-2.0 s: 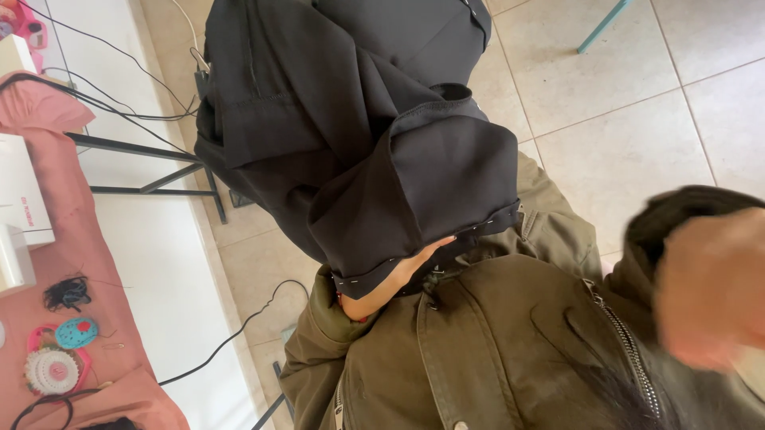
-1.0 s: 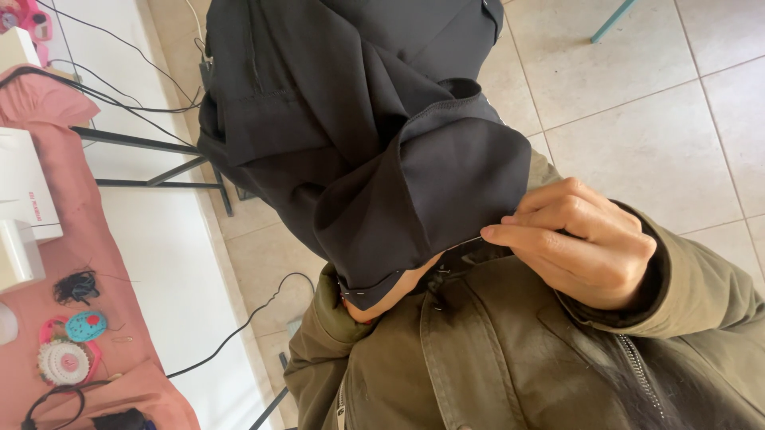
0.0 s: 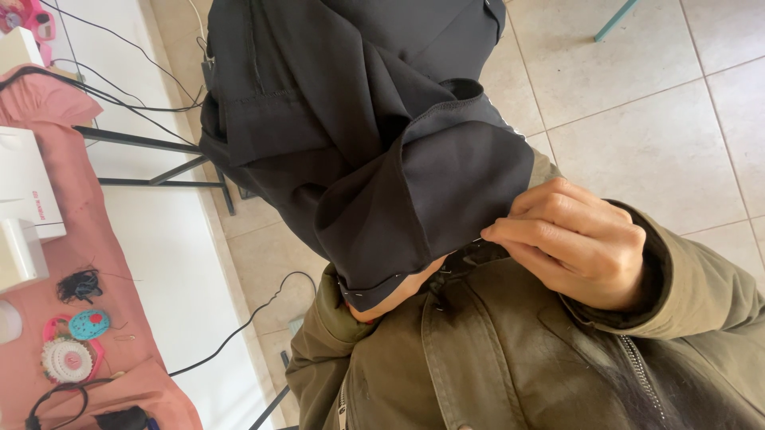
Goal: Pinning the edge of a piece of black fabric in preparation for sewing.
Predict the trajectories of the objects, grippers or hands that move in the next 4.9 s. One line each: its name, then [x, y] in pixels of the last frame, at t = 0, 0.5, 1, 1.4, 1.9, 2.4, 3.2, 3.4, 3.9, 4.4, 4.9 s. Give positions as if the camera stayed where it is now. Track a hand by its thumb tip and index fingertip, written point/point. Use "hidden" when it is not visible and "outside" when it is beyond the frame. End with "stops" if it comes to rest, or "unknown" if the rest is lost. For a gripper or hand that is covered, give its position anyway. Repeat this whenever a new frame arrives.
left hand: [427, 254]/[442, 223] [423, 252]/[443, 221] [422, 253]/[441, 227] [417, 249]/[443, 228] [439, 266]/[454, 239] [438, 259]/[453, 232] [442, 258]/[446, 228] [444, 255]/[449, 226] [445, 259]/[461, 235] [445, 263]/[457, 236] [440, 267]/[452, 239]
right hand: [493, 230]/[498, 224] [490, 232]/[491, 225] [493, 230]/[491, 227] [491, 233]/[492, 226] [488, 236]/[489, 229] [489, 231]/[487, 229] [488, 236]/[487, 230] [486, 237]/[484, 232] stops

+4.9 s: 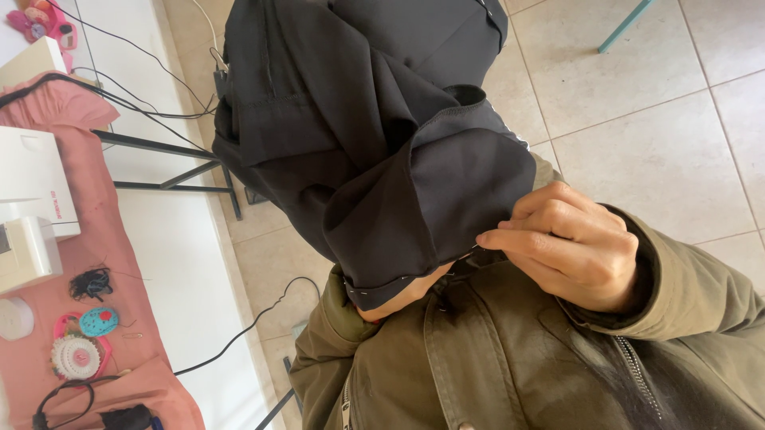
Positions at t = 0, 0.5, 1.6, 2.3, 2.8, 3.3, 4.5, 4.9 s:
left hand: [444, 267]/[456, 239] [445, 266]/[463, 240] [439, 229]/[448, 205] [456, 248]/[468, 218] [448, 257]/[460, 231] [443, 237]/[453, 210] [397, 220]/[400, 202] [395, 220]/[397, 202]
right hand: [497, 238]/[488, 233] [491, 236]/[488, 232] [507, 237]/[484, 224] [500, 230]/[483, 225] [494, 226]/[493, 225] [491, 227]/[487, 227] [490, 221]/[482, 224] [483, 233]/[479, 228]

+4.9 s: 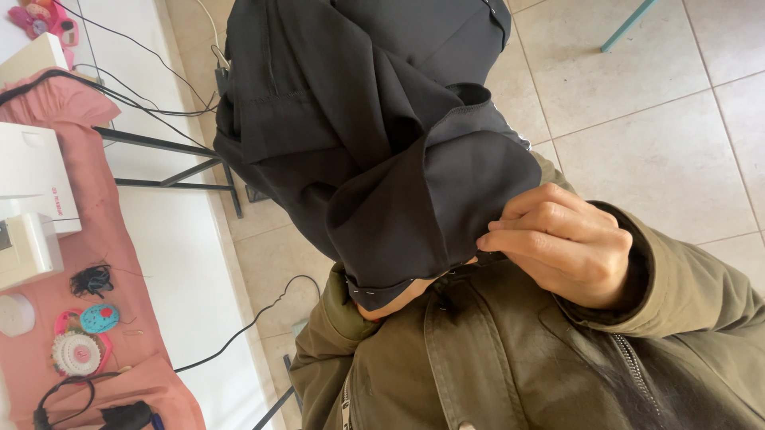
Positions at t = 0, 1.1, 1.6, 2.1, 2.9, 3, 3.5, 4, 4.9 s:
black fabric garment: [385, 153] [381, 190] [379, 161] [383, 165] [350, 164] [341, 173] [348, 132] [341, 129] [338, 126]
left hand: [399, 223]/[401, 205] [451, 269]/[457, 238] [422, 245]/[447, 235] [422, 249]/[447, 234] [272, 216]/[297, 169] [255, 212]/[276, 162] [310, 204]/[293, 166] [360, 190]/[375, 177] [364, 190]/[387, 163]
right hand: [491, 238]/[487, 234] [464, 300]/[458, 302] unknown

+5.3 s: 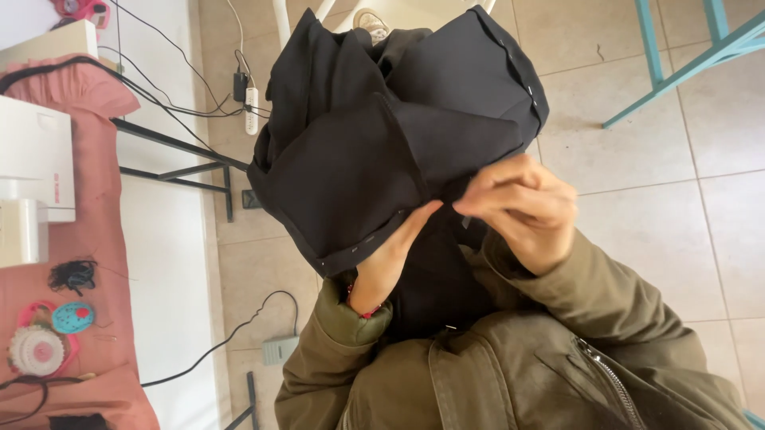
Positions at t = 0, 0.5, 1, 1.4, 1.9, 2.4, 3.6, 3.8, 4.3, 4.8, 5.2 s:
sewing needle: hidden [453, 197] [438, 192] stops
left hand: [419, 226]/[428, 196] [408, 229]/[427, 206] [413, 223]/[415, 197] [416, 230]/[418, 202] [411, 228]/[412, 202] [413, 223]/[424, 196] [409, 215]/[403, 194] [410, 215]/[408, 194] [411, 214]/[409, 194] [414, 210]/[407, 189] [414, 209]/[410, 188]
right hand: [472, 207]/[473, 205] [459, 177]/[464, 174] [456, 174]/[456, 173] [456, 172]/[456, 171] [452, 173]/[452, 171] [451, 177]/[449, 172] [450, 177]/[447, 171] [449, 175]/[448, 171] [450, 177]/[447, 172] stops

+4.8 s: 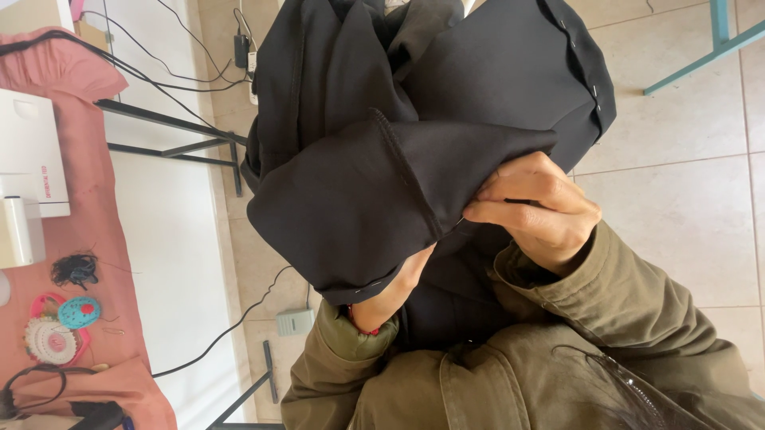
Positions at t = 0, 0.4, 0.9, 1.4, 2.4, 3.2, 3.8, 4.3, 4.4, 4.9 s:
black fabric garment: [403, 150] [404, 152] [406, 153] [408, 154] [411, 156] [415, 160] [415, 153] [404, 153] [406, 152] [411, 160]
sewing needle: [460, 221] [461, 224] [463, 227] [464, 229] [466, 232] [471, 240] hidden hidden hidden hidden
left hand: [431, 230]/[423, 208] [431, 231]/[427, 207] [432, 231]/[429, 208] [428, 235]/[421, 201] [405, 223]/[420, 204] [443, 238]/[440, 207] [438, 244]/[443, 224] [427, 230]/[431, 212] [428, 231]/[433, 214] [439, 244]/[439, 230]
right hand: [480, 213]/[474, 206] [481, 209]/[476, 206] [485, 214]/[474, 213] [486, 212]/[477, 216] [491, 216]/[480, 218] [491, 222]/[488, 221] [479, 270]/[468, 253] unknown

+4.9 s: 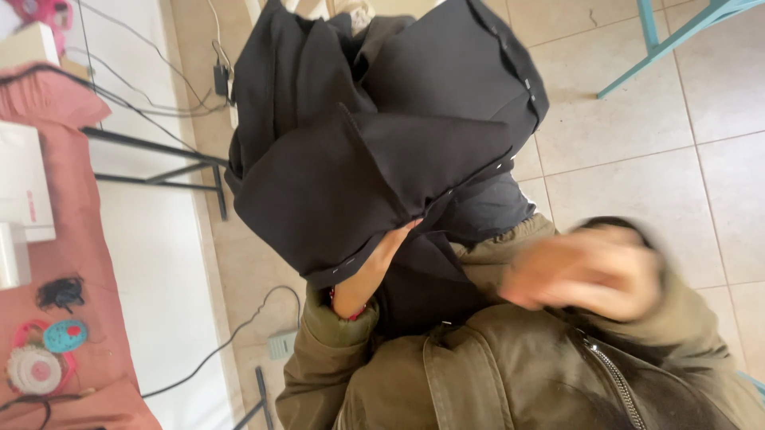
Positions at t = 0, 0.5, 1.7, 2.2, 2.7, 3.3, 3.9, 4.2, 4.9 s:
black fabric garment: [375, 146] [390, 158] [384, 159] [378, 169] [385, 176] [403, 184] [405, 191] [414, 188] [427, 189]
left hand: [410, 223]/[407, 207] [426, 245]/[426, 230] [431, 231]/[414, 206] [428, 253]/[399, 217] [398, 275]/[408, 254] [382, 204]/[366, 188] [351, 149]/[345, 145] [326, 171]/[330, 147] [331, 110]/[340, 81]
right hand: [553, 293]/[544, 295] [513, 199]/[512, 191] [682, 347]/[664, 358] outside [560, 304]/[561, 313] [477, 155]/[508, 119] [486, 151]/[497, 132] [524, 169]/[528, 175] outside

